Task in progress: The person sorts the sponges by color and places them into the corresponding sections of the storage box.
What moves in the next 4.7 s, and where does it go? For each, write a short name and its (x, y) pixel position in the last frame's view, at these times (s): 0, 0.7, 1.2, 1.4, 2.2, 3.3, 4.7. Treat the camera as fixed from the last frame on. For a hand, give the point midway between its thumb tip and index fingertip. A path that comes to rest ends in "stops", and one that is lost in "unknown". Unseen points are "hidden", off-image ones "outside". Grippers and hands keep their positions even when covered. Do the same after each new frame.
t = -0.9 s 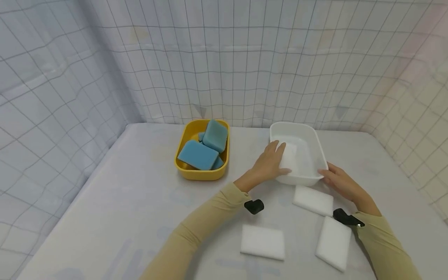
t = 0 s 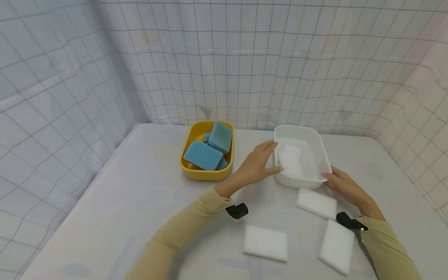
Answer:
white sponge: (266, 243) (266, 243) (266, 243) (266, 243) (266, 242) (266, 207) (289, 164)
left hand: (272, 155) (256, 177) (257, 203) (258, 214) (251, 237) (250, 208) (274, 167)

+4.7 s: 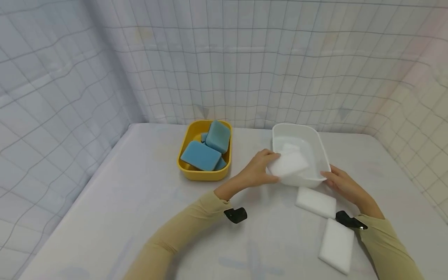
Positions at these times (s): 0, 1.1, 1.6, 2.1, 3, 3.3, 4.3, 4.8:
white sponge: (288, 163) (296, 160) stops
left hand: (273, 167) (287, 160) (279, 153) (264, 154) (269, 160) stops
right hand: (312, 169) (312, 168) (312, 168) (313, 167) (323, 174) (327, 184) (320, 205) (319, 202)

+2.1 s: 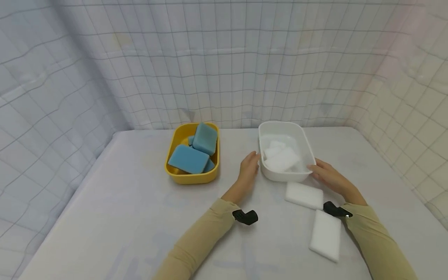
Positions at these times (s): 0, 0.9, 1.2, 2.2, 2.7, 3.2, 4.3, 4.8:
white sponge: (305, 195) (305, 195) (305, 195) (304, 194) (304, 194) (303, 193) (306, 172) (295, 156)
right hand: (298, 162) (309, 168) (313, 177) (307, 198) (305, 195) (305, 195) (310, 177) (297, 160)

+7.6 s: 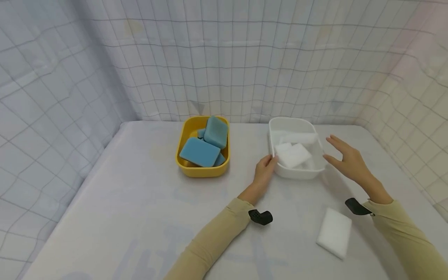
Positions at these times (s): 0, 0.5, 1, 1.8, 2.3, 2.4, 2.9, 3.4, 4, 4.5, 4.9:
white sponge: (335, 233) (335, 233) (335, 233) (335, 233) (335, 234) (335, 234) (338, 234) (338, 231) (340, 217) (338, 192) (335, 171)
right hand: (318, 147) (327, 165) (329, 187) (318, 217) (321, 223) (323, 226) (332, 228) (332, 226) (336, 215) (335, 194) (332, 175)

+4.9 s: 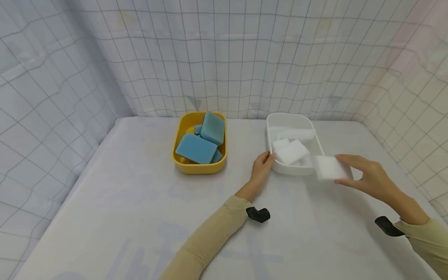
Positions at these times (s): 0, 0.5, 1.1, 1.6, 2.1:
white sponge: (333, 168) (320, 154) (305, 146) (296, 143) (295, 140)
right hand: (330, 172) (316, 157) (302, 147) (295, 144) (293, 141)

